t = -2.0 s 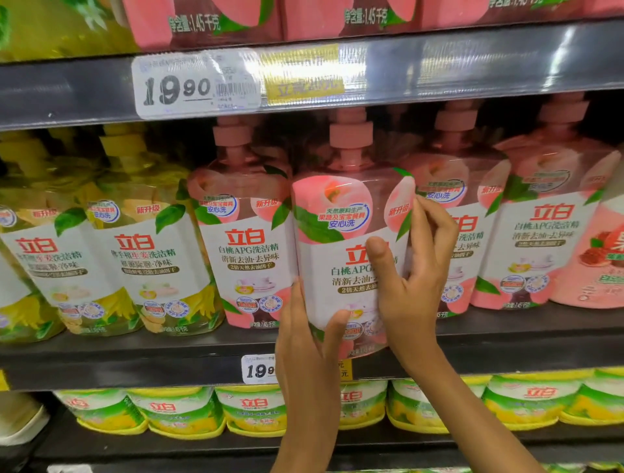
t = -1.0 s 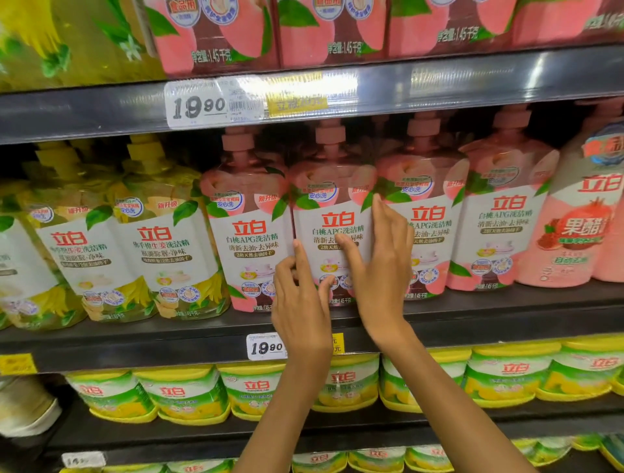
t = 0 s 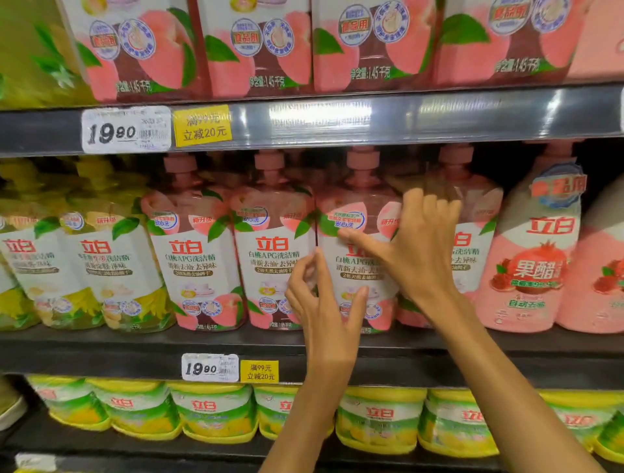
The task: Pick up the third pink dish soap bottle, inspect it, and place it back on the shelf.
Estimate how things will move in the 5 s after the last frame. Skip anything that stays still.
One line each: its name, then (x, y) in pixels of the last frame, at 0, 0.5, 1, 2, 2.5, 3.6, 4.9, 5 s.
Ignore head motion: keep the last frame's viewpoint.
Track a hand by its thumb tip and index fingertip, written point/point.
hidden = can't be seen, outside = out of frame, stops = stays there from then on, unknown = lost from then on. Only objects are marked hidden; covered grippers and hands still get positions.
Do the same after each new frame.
pink peach dish soap pump bottle: (359, 252) (376, 260) (367, 272) (376, 343) (371, 387) (388, 386) (393, 361) (396, 371)
left hand: (365, 284)/(316, 245) (358, 293)/(320, 256) (356, 303)/(324, 264) (360, 347)/(353, 322) (334, 367)/(363, 356) (393, 446)/(350, 364) (311, 342)/(361, 344) (363, 368)/(391, 372)
right hand: (340, 226)/(397, 220) (345, 227)/(391, 194) (352, 242)/(401, 183) (393, 258)/(396, 227) (376, 291)/(384, 252) (405, 287)/(404, 217) (423, 245)/(393, 240) (429, 244)/(384, 255)

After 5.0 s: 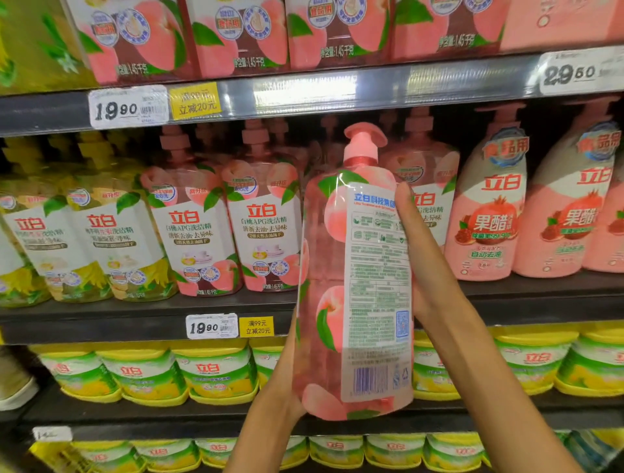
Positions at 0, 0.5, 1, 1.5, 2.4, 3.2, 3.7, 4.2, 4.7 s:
pink peach dish soap pump bottle: (357, 283) (358, 281) (355, 273) (367, 269) (354, 292) (372, 291) (347, 280) (352, 275) (362, 279)
left hand: (340, 300)/(365, 309) (319, 288)/(350, 294) (326, 285)/(350, 284) (354, 339)/(336, 277) (332, 318)/(347, 310) (313, 296)/(341, 289) (340, 295)/(343, 286) (349, 337)/(318, 281) (360, 348)/(332, 299)
right hand: (388, 193)/(354, 208) (365, 206)/(347, 202) (388, 189)/(353, 195) (379, 294)/(378, 234) (379, 242)/(375, 211) unknown

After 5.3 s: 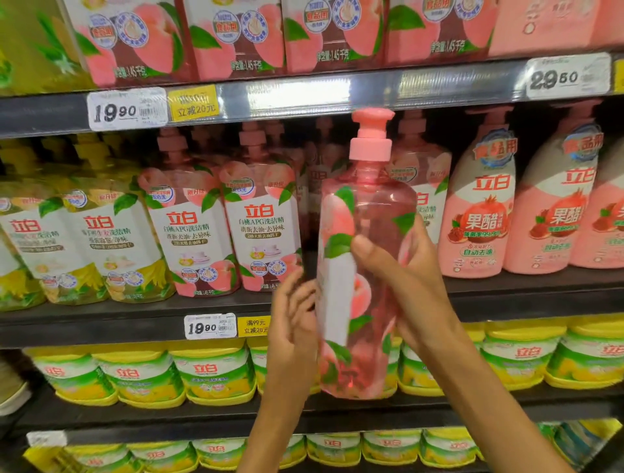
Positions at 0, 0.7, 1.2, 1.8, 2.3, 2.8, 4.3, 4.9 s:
pink peach dish soap pump bottle: (363, 273) (367, 282) (370, 264) (390, 292) (366, 276) (351, 246) (336, 217) (332, 214)
left hand: (325, 309)/(313, 269) (357, 302)/(362, 309) (356, 328)/(356, 293) (341, 301)/(354, 294) (348, 312)/(346, 287) (342, 275)/(338, 260) (331, 255)/(296, 235) (331, 267)/(291, 228)
right hand: (345, 249)/(365, 198) (393, 209)/(361, 220) (401, 198)/(392, 193) (438, 247)/(385, 219) (381, 221)/(379, 202) (358, 178)/(362, 179) (335, 193)/(371, 153) (349, 213)/(367, 165)

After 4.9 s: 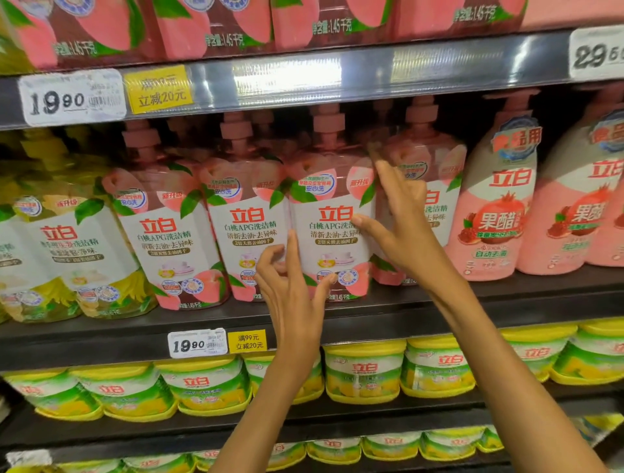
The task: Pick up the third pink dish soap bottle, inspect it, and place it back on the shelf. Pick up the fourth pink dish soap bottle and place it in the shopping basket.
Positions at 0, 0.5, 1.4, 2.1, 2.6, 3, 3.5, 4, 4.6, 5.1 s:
pink peach dish soap pump bottle: (427, 195) (427, 195) (469, 206) (498, 336) outside hidden hidden hidden hidden hidden
left hand: (332, 275)/(286, 233) (367, 262)/(352, 216) (411, 252)/(374, 221) (456, 338)/(410, 320) outside unknown
right hand: (351, 215)/(372, 159) (432, 158)/(471, 126) (440, 194)/(450, 146) (455, 221)/(433, 207) (296, 393)/(268, 389) outside unknown

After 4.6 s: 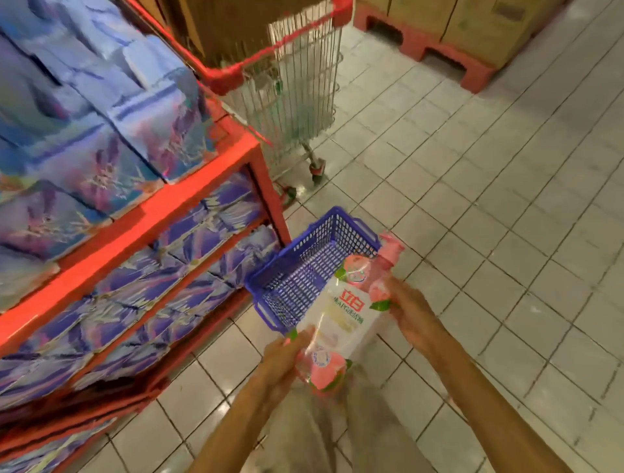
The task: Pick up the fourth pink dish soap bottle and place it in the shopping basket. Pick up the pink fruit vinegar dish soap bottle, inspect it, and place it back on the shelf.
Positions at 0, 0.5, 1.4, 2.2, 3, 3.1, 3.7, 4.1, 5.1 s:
pink peach dish soap pump bottle: (343, 314) (321, 277) (315, 282) (315, 282) hidden hidden hidden hidden hidden
left hand: (314, 335)/(321, 338) (295, 275)/(300, 276) (298, 274)/(301, 271) (381, 455)/(383, 466) unknown
right hand: (377, 282)/(370, 284) (339, 254)/(336, 263) (344, 269)/(342, 271) outside unknown

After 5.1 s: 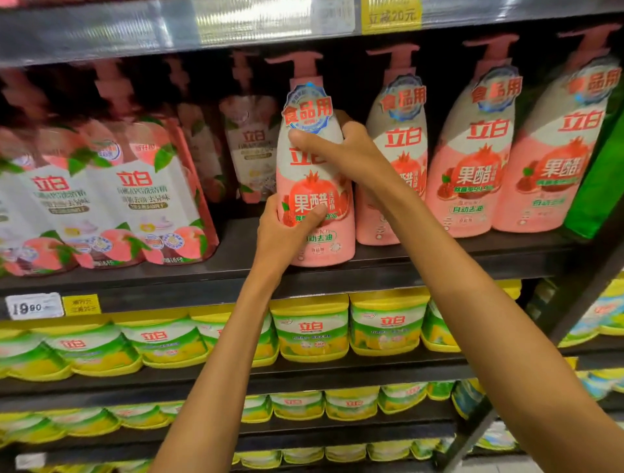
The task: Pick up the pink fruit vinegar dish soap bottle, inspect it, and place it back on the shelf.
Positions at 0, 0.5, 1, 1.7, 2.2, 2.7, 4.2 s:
pink and white fruit vinegar dish soap bottle: (314, 176) (317, 206) (317, 275) (304, 302) (306, 261) (312, 256) (304, 168)
left hand: (325, 202)/(298, 194) (310, 256)/(307, 236) (291, 322)/(319, 306) (270, 308)/(300, 335) (295, 339)/(307, 298) (268, 287)/(306, 285) (290, 200)/(291, 192)
right hand: (291, 139)/(302, 135) (299, 135)/(294, 150) (301, 175)/(284, 182) (293, 214)/(273, 220) (290, 174)/(282, 189) (289, 193)/(294, 186) (289, 116)/(302, 97)

